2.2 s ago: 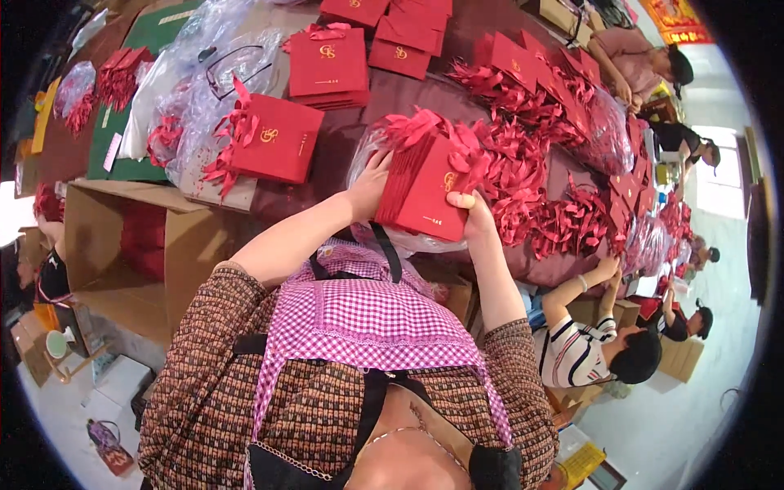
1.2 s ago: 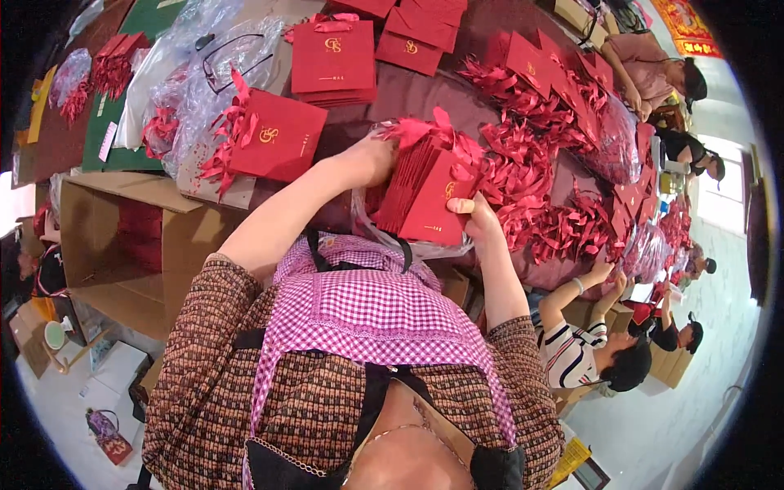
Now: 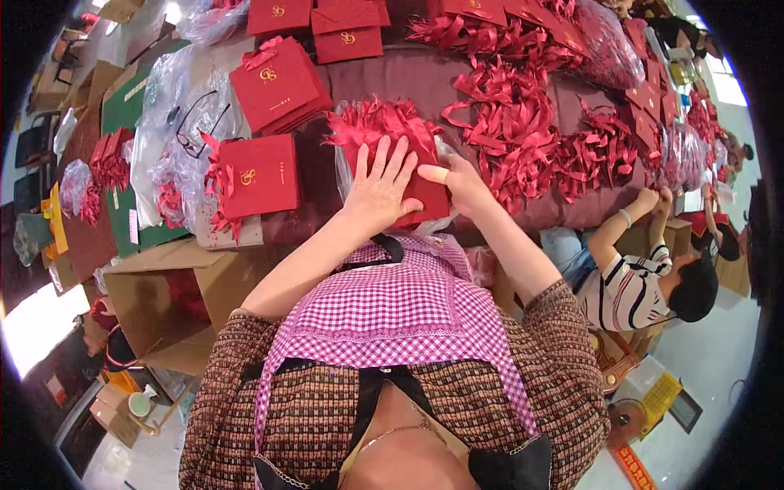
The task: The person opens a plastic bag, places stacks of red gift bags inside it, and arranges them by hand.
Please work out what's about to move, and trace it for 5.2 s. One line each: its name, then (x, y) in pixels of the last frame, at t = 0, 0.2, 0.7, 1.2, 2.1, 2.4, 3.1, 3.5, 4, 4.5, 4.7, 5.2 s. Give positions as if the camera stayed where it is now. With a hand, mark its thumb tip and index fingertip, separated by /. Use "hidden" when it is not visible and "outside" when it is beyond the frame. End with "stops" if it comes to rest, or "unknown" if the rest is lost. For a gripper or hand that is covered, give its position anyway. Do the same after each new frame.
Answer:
clear plastic bag: (429, 196) (438, 191) (449, 182) (445, 149) (436, 120) (436, 120) (368, 181) (348, 184) (345, 190) stops
stack of red gift bags: (394, 169) (401, 167) (409, 159) (402, 157) (390, 153) (346, 173) (319, 196) (325, 185) (332, 186) (344, 180) (355, 179) (334, 197)
right hand: (422, 178)/(417, 156) (431, 180)/(439, 155) (448, 164)/(448, 121) (454, 101)/(450, 102) (421, 152)/(416, 132) (411, 170)/(414, 137) (408, 171)/(404, 143) (403, 168)/(399, 139) (404, 168)/(401, 140) (400, 167)/(400, 138) (402, 168)/(401, 137) (420, 153)/(408, 132)

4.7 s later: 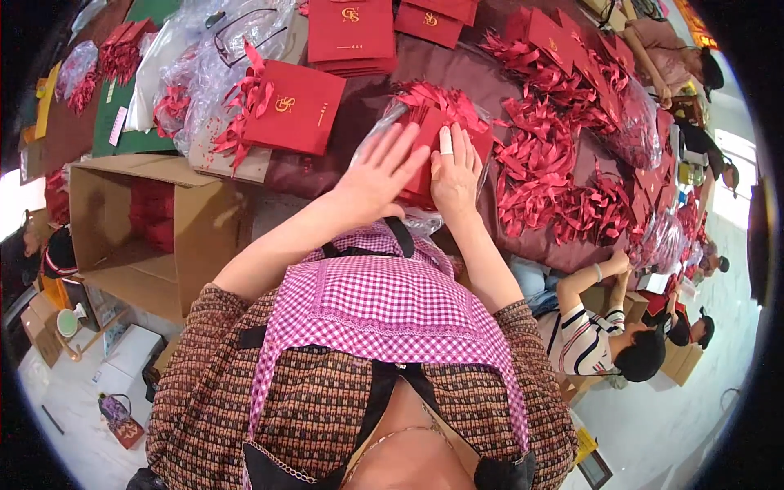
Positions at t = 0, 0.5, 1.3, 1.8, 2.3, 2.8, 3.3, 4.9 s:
stack of red gift bags: (439, 147) (434, 150) (426, 158) stops
stack of red gift bags: (289, 108) (289, 108) (294, 113) (299, 113) (302, 120) (297, 126) (283, 140) (516, 84)
left hand: (399, 215)/(422, 146) (422, 203)/(437, 148) (432, 205)/(444, 148) (433, 199)/(441, 146) (437, 203)/(444, 154) (446, 201)/(450, 159) (441, 209)/(456, 159) (401, 206)/(421, 147)
right hand: (435, 157)/(448, 128) (462, 150)/(461, 126) (302, 96)/(296, 58) (304, 105)/(299, 68) (300, 117)/(298, 71) (295, 125)/(303, 78) (284, 136)/(287, 87) (519, 96)/(535, 88)

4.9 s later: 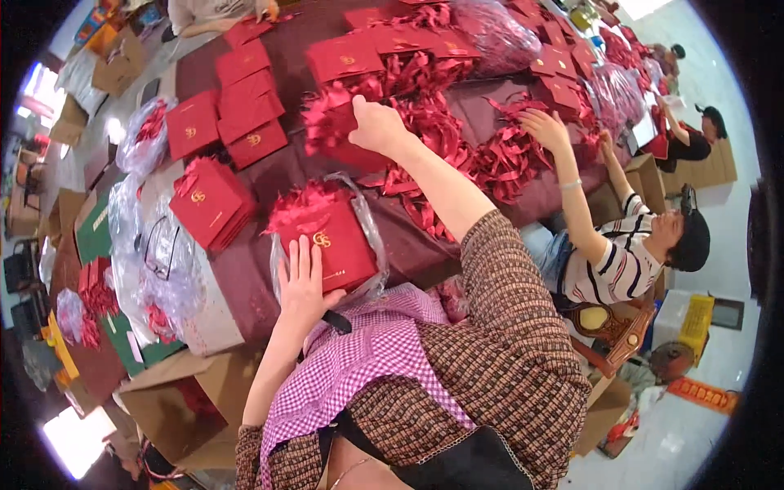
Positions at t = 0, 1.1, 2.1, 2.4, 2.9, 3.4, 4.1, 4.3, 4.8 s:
stack of red gift bags: (347, 125) (355, 139) (408, 159) (440, 130) (445, 192) (351, 289) (343, 262) stops
left hand: (341, 294)/(315, 246) (334, 309)/(304, 260) (343, 287)/(317, 239) (348, 286)/(319, 236) (350, 280)/(323, 230) (336, 261)/(333, 228) (323, 278)/(303, 252) (287, 293)/(268, 274) (316, 279)/(287, 264)
right hand: (358, 131)/(364, 111) (360, 158)/(364, 143) (426, 158)/(410, 160) (467, 126)/(454, 114) (458, 169)/(434, 161) (334, 273)/(325, 273) (332, 247)/(317, 266) (334, 244)/(319, 254) (332, 248)/(307, 264)

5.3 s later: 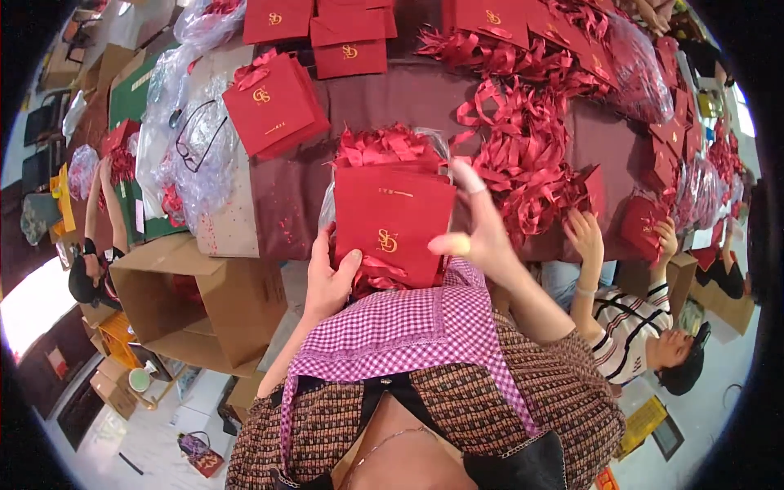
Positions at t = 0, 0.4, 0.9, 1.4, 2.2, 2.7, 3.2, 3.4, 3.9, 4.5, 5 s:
clear plastic bag: (328, 208) (328, 208) (328, 208) (328, 208) (328, 208) (328, 208) (423, 234) (425, 250) (402, 272) (394, 275) (394, 275)
stack of red gift bags: (390, 223) (388, 226) (385, 232) (384, 234) (390, 196) (395, 196) (394, 196) (394, 196) (390, 197) (392, 193) (395, 205)
left hand: (353, 251)/(333, 224) (362, 255)/(347, 220) (366, 250)/(339, 221) (364, 257)/(338, 227) (363, 215)/(342, 190) (412, 224)/(413, 165) unknown
right hand: (429, 250)/(459, 163) (410, 227)/(446, 160) (438, 159)/(428, 127) (469, 216)/(431, 149) (400, 191)/(441, 145) (411, 179)/(445, 141) (442, 225)/(443, 207) (427, 270)/(439, 253) (383, 302)/(388, 294) (393, 297)/(399, 286) (406, 185)/(418, 161)

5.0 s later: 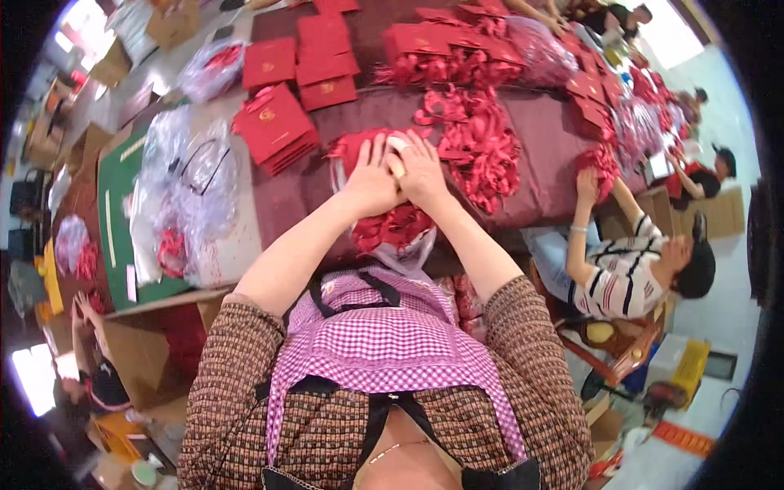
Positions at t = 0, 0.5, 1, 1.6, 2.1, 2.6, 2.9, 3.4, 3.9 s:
stack of red gift bags: (382, 184) (373, 189) (371, 188) (377, 186) (380, 181) (376, 185) stops
stack of red gift bags: (597, 171) (597, 171) (597, 171) (597, 171) (597, 171) (597, 171) (597, 171) (597, 171) (545, 137)
left hand: (405, 192)/(399, 151) (404, 202)/(396, 159) (396, 203)/(395, 164) (395, 196)/(400, 158) (401, 198)/(402, 158) (393, 211)/(394, 168) (383, 225)/(384, 180) (381, 226)/(374, 183) (381, 221)/(381, 174)
right hand: (387, 160)/(391, 142) (386, 169)/(389, 147) (381, 174)/(384, 152) (382, 168)/(386, 145) (522, 161)/(525, 156) (555, 131)/(559, 133) (557, 117)/(554, 121) (589, 158)/(570, 164) (546, 147)/(567, 153)

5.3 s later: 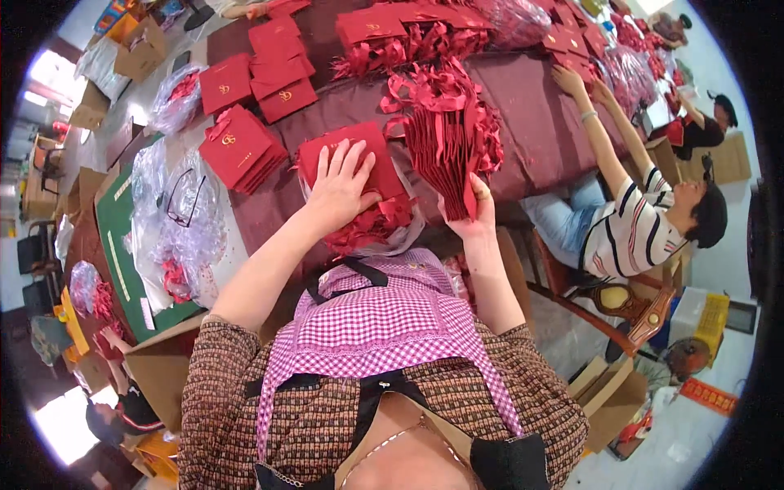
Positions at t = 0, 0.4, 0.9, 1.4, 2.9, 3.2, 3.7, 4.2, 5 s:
clear plastic bag: (398, 227) (398, 227) (398, 227) (398, 227) (367, 211) (377, 206) (381, 205) (374, 205) (386, 219)
stack of red gift bags: (446, 153) (461, 132) (394, 79) (362, 99) (346, 117) (348, 115) (341, 113) (335, 115) (334, 114)
left hand: (375, 198)/(371, 157) (381, 194)/(376, 154) (386, 192)/(374, 154) (356, 182)/(350, 170) (304, 214)/(297, 196) (318, 218)/(320, 201) (314, 168)/(312, 145) (305, 169)/(306, 164) (332, 214)/(325, 186)
right hand: (473, 175)/(458, 167) (485, 138)/(479, 133) (436, 107)/(410, 96) (405, 122)/(375, 117) (398, 113)/(393, 116) (399, 111)/(393, 115) (397, 110)/(387, 114) (392, 112)/(382, 114) (395, 112)/(379, 113)

